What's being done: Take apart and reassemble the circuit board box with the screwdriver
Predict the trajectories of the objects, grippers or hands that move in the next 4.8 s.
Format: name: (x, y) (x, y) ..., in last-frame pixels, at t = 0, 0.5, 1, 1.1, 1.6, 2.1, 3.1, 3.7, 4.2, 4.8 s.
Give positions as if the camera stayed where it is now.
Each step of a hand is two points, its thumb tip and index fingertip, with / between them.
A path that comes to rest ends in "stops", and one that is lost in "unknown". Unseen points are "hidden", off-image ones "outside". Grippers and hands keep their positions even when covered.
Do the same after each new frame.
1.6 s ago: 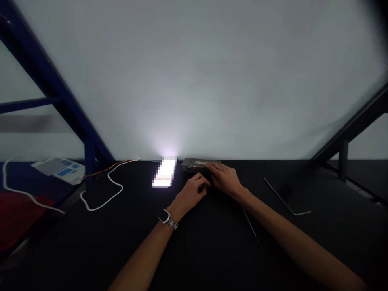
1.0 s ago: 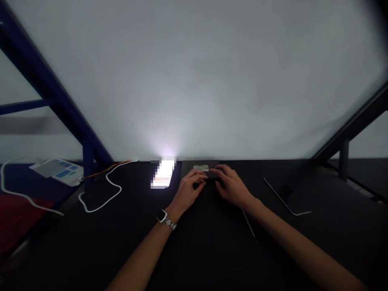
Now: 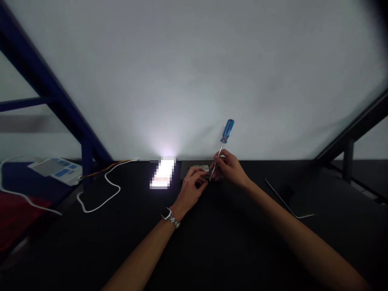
blue-handled screwdriver: (222, 147) (229, 150) (229, 151) (228, 151) (228, 149) (221, 147) (220, 149) stops
left hand: (207, 183)/(210, 176) (207, 183)/(211, 177) (208, 183)/(211, 175) (209, 185)/(211, 173) (208, 183)/(212, 173) (203, 182)/(206, 170) (217, 170)/(215, 167) (217, 172)/(218, 167) (215, 169)/(218, 168) (216, 169)/(219, 167)

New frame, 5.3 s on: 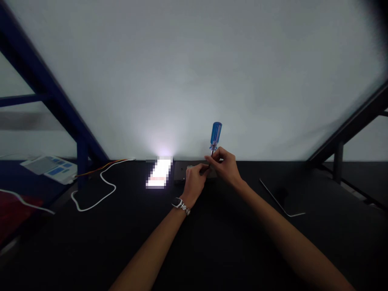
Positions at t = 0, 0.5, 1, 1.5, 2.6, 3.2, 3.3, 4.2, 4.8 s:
blue-handled screwdriver: (212, 150) (213, 151) (212, 149) (214, 150) (230, 174) (230, 174) (230, 176) (218, 143) (214, 148)
metal box base with circuit board: (195, 171) (195, 171) (195, 171) (195, 171) (196, 183) (194, 192) (194, 192) (199, 194) (199, 194)
left hand: (212, 169)/(212, 167) (211, 169)/(210, 167) (204, 176)/(208, 173) (202, 182)/(209, 179) (206, 179)/(201, 168) (206, 179)/(204, 168) (206, 178)/(205, 168) (204, 174)/(208, 167) (210, 171)/(213, 169)
right hand: (208, 157)/(214, 161) (207, 157)/(216, 162) (209, 161)/(211, 162) (209, 161)/(215, 163) (225, 176)/(225, 177) (226, 178)/(225, 175) (225, 178)/(225, 175) (212, 153)/(213, 146) (211, 158)/(207, 151)

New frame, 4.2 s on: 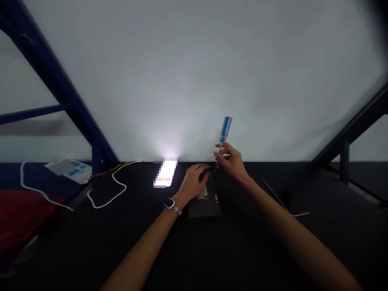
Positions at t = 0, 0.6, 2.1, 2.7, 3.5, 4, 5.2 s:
blue-handled screwdriver: (221, 144) (217, 149) (219, 149) (218, 149) (218, 147) (223, 144) (222, 180)
left hand: (209, 174)/(212, 167) (214, 171)/(217, 169) (216, 172)/(216, 169) (216, 172)/(215, 170) (216, 172)/(216, 169) (213, 177)/(214, 175) (205, 172)/(206, 171)
right hand: (216, 153)/(216, 147) (214, 158)/(211, 152) (215, 157)/(217, 160) (214, 159)/(217, 162) (215, 160)/(216, 162) (218, 155)/(218, 158) (220, 180)/(224, 186)

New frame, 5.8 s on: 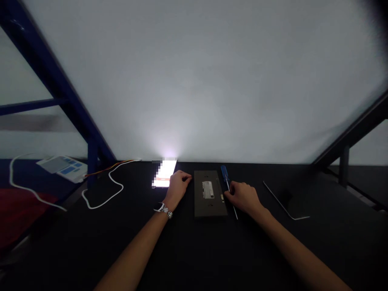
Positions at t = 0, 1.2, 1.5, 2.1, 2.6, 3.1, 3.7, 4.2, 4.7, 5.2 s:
blue-handled screwdriver: (229, 190) (231, 199) stops
metal box base with circuit board: (209, 193) (213, 184) (222, 174) (213, 189) (204, 187) (213, 201) stops
dark metal box cover: hidden hidden (226, 162) (213, 186) (236, 171) (220, 158) (202, 167) (200, 167) (206, 167) (206, 167)
left hand: (191, 177)/(192, 177) (204, 179)/(205, 166) (189, 168)/(196, 177) (199, 175)/(202, 173) (192, 173)/(195, 178) (208, 190)/(201, 188) (202, 194)/(196, 182) (202, 194)/(198, 181) (202, 194)/(199, 181) (205, 182)/(200, 176)
right hand: (227, 191)/(232, 194) (222, 183)/(220, 173) (229, 182)/(232, 170) (227, 180)/(224, 189) (247, 166)/(248, 176) (225, 169)/(228, 170) (208, 174)/(205, 172) (207, 173)/(203, 172) (212, 173)/(209, 172) (225, 172)/(226, 175)

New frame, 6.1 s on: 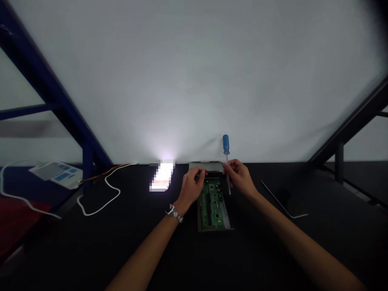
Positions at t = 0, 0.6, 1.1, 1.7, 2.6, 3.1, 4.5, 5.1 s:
blue-handled screwdriver: (227, 163) (205, 153) (203, 155) stops
left hand: (205, 171)/(208, 173) (205, 174)/(207, 172) (204, 175)/(206, 173) (206, 183)/(205, 174) (202, 183)/(207, 175) (203, 183)/(206, 175) (206, 172)/(203, 175) (205, 173)/(207, 170)
right hand: (225, 164)/(228, 167) (205, 164)/(202, 160) (203, 165)/(200, 162) (204, 156)/(208, 157) (208, 156)/(209, 157) (207, 156)/(207, 156) (203, 162)/(203, 162) (203, 161)/(202, 164)

